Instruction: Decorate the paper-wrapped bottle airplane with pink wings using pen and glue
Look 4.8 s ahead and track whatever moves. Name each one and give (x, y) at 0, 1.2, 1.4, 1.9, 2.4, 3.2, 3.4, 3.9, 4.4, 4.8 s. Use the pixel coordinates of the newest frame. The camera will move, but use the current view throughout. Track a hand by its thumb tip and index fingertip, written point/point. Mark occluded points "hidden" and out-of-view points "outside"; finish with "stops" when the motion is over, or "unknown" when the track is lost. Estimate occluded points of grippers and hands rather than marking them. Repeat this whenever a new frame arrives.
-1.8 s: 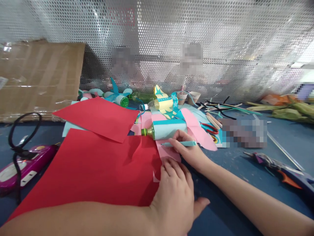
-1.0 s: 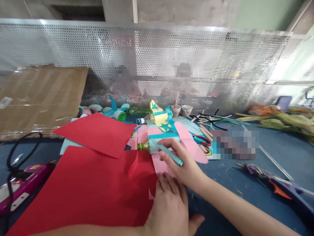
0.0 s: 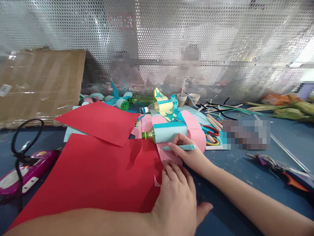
light teal pen: (179, 147) (178, 148) (177, 150) (177, 149) (181, 146) (188, 143) (188, 143) (188, 147) (186, 153) (184, 154)
right hand: (167, 142)/(175, 147) (166, 144)/(174, 147) (165, 146)/(173, 149) (166, 146)/(173, 149) (171, 144)/(178, 146) (179, 141)/(185, 144) (179, 142)/(185, 144) (180, 146)/(184, 147) (177, 152)/(181, 153) (175, 154)/(180, 155)

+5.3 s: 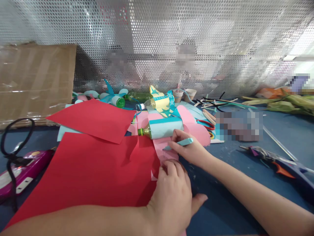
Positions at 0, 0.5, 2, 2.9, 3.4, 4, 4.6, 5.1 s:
light teal pen: (179, 144) (178, 140) (182, 139) (185, 139) (187, 139) (186, 138) (173, 141) (173, 142)
right hand: (169, 143)/(176, 145) (167, 138)/(174, 141) (174, 139)/(179, 140) (177, 140)/(182, 141) (178, 140)/(184, 142) (173, 138)/(180, 139) (162, 140)/(169, 142) (164, 142)/(171, 142)

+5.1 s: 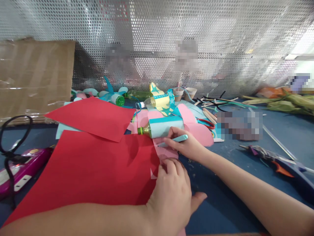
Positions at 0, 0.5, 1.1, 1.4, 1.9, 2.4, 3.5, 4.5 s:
light teal pen: (173, 141) (179, 140) (186, 139) (187, 139) (187, 139) (186, 141) (187, 140) (185, 133)
right hand: (164, 140)/(171, 141) (170, 142)/(176, 142) (178, 140)/(184, 141) (179, 140)/(184, 142) (178, 141)/(184, 142) (177, 143)/(182, 144) (179, 142)/(183, 144) (174, 128)/(177, 133)

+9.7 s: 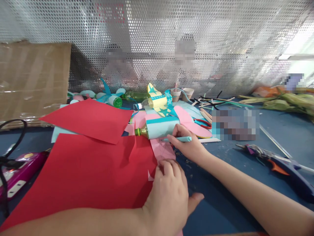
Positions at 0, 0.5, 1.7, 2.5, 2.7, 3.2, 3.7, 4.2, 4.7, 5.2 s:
light teal pen: (177, 139) (176, 141) (176, 140) (177, 141) (176, 141) (175, 142) (174, 142) stops
right hand: (168, 136)/(176, 139) (167, 138)/(175, 140) (167, 136)/(175, 139) (165, 138)/(172, 141) (165, 138)/(171, 140) (164, 140)/(170, 142) (164, 140)/(170, 142) (161, 141)/(168, 143) stops

